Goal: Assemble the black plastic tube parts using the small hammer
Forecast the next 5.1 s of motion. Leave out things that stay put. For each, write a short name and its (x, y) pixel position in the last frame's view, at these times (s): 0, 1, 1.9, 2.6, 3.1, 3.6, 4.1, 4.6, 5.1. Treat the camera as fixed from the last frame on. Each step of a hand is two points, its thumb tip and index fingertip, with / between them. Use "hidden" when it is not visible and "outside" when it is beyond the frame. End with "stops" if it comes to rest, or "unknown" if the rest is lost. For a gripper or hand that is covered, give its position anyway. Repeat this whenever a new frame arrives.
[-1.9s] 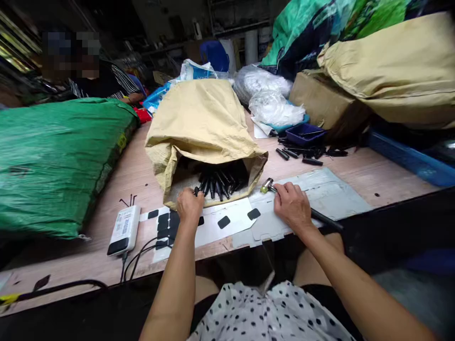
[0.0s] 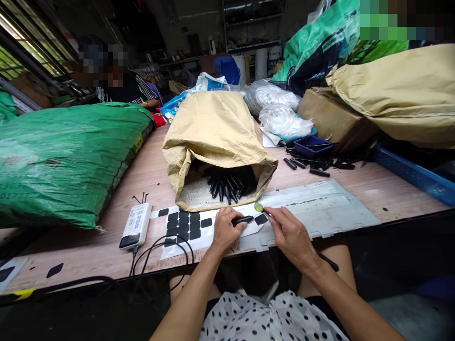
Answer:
small hammer with black handle: (295, 236) (311, 210) (312, 212) (313, 211) (312, 211) (291, 232) (293, 234) (317, 215) (314, 209)
black plastic tube: hidden hidden hidden (236, 199) (245, 216) (243, 219) (243, 218) (243, 216) (243, 214)
left hand: (244, 223)/(244, 219) (238, 212)/(239, 224) (270, 280)/(271, 280) (237, 205)/(235, 202) (246, 219)/(244, 216) (243, 222)/(243, 219) (243, 222)/(243, 219) (242, 217)/(243, 218) (240, 212)/(241, 221)
right hand: (273, 219)/(263, 208) (286, 203)/(282, 198) (286, 203)/(282, 199) (286, 203)/(282, 198) (286, 202)/(282, 198) (266, 216)/(257, 209) (268, 219)/(258, 209) (290, 204)/(281, 200) (269, 210)/(263, 201)

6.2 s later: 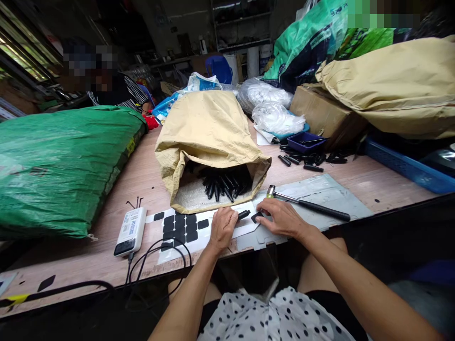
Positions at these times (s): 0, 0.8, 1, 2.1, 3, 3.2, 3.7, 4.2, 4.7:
small hammer with black handle: (308, 205) (308, 205) (308, 205) (308, 205) (284, 233) (280, 235) (295, 228) (310, 211) (311, 210)
black plastic tube: (241, 216) (267, 272) (254, 274) hidden hidden hidden hidden hidden hidden
black plastic tube: hidden hidden hidden (231, 209) (239, 218) (237, 219) (241, 217) (240, 216) (244, 217)
left hand: (237, 211)/(236, 224) (267, 274)/(265, 274) (258, 280)/(256, 278) (230, 215)/(228, 214) (242, 221)/(241, 216) (242, 220)/(241, 217) (241, 221)/(241, 216) (238, 216)/(241, 214) (238, 216)/(241, 219)
right hand: (258, 218)/(258, 213) (265, 212)/(265, 212) (265, 212)/(265, 212) (269, 208)/(267, 208) (263, 223)/(253, 212) (260, 226)/(247, 217) (273, 216)/(264, 205) (269, 206)/(264, 199) (249, 221)/(248, 219)

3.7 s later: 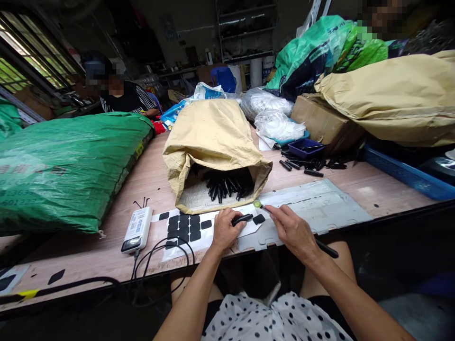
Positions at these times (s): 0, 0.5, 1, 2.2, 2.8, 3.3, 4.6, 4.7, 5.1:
small hammer with black handle: (295, 229) (309, 213) (310, 213) (310, 213) (310, 213) (310, 213) (282, 232) (279, 232) (286, 231)
left hand: (243, 222)/(243, 217) (240, 217)/(243, 216) (240, 217)/(243, 220) (242, 216)/(243, 223) (254, 270)/(254, 281) (223, 197)/(225, 198) (244, 222)/(242, 218) stops
right hand: (274, 217)/(265, 206) (270, 208)/(265, 201) (250, 222)/(250, 221) (262, 214)/(259, 213) (263, 213)/(259, 213) (263, 213)/(259, 213) (260, 222)/(249, 209) (258, 223)/(246, 210) (265, 221)/(253, 209)

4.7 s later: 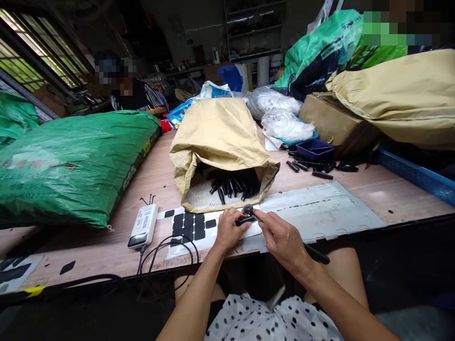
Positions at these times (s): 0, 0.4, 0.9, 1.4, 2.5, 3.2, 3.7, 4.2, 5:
small hammer with black handle: (286, 235) (293, 234) (321, 215) (316, 212) (317, 211) (316, 210) (315, 211) (316, 211) (288, 234)
black plastic tube: hidden hidden hidden hidden (221, 196) (218, 193) (248, 217) stops
left hand: (248, 223)/(246, 220) (248, 223)/(248, 217) (246, 223)/(246, 217) (244, 223)/(244, 218) (262, 274)/(261, 277) (221, 194)/(218, 197) (248, 220)/(248, 217) stops
right hand: (264, 224)/(252, 211) (271, 223)/(259, 210) (298, 205)/(288, 197) (292, 203)/(286, 195) (292, 202)/(286, 194) (292, 202)/(287, 194) (291, 202)/(286, 195) (291, 201)/(286, 195) (265, 220)/(253, 212)

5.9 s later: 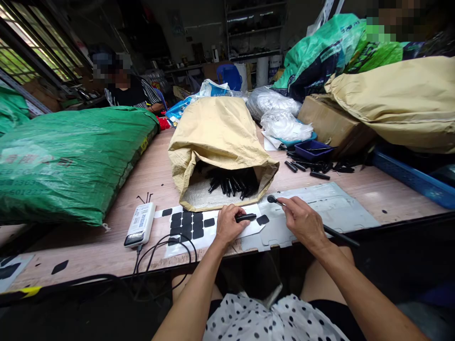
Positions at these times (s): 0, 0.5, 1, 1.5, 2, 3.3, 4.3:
small hammer with black handle: (313, 222) (309, 209) (309, 208) (308, 208) (307, 207) (307, 208) (282, 234)
black plastic tube: (245, 218) (246, 218) (246, 218) (273, 271) hidden hidden hidden
left hand: (247, 221)/(246, 216) (243, 223)/(246, 216) (245, 222)/(246, 217) (277, 280)/(276, 273) (274, 282)/(269, 282) (246, 222)/(246, 217) (246, 221)/(244, 219)
right hand: (287, 207)/(278, 199) (286, 200)/(279, 195) (285, 201)/(280, 194) (285, 200)/(281, 195) (284, 200)/(281, 195) (285, 200)/(281, 196) (262, 223)/(249, 213)

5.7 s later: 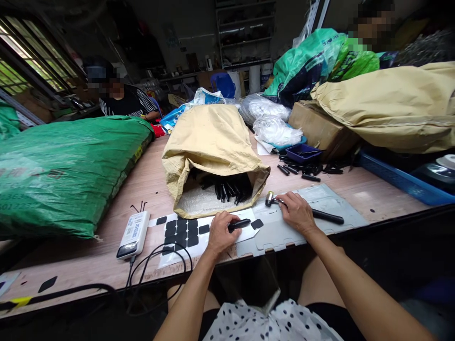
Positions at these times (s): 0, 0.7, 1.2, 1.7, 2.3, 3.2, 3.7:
small hammer with black handle: (304, 210) (305, 209) (304, 210) (305, 210) (304, 210) (292, 225) (276, 235)
black plastic tube: (240, 224) (261, 250) hidden hidden hidden hidden hidden
black plastic tube: hidden hidden hidden hidden (219, 201) (239, 224) (235, 224)
left hand: (238, 229)/(240, 221) (262, 258)/(262, 252) unknown
right hand: (281, 203)/(276, 199) (281, 203)/(277, 200) (281, 203)/(277, 199) (281, 203)/(277, 199) (281, 203)/(277, 199) (271, 215)/(262, 209) (254, 225)/(244, 219)

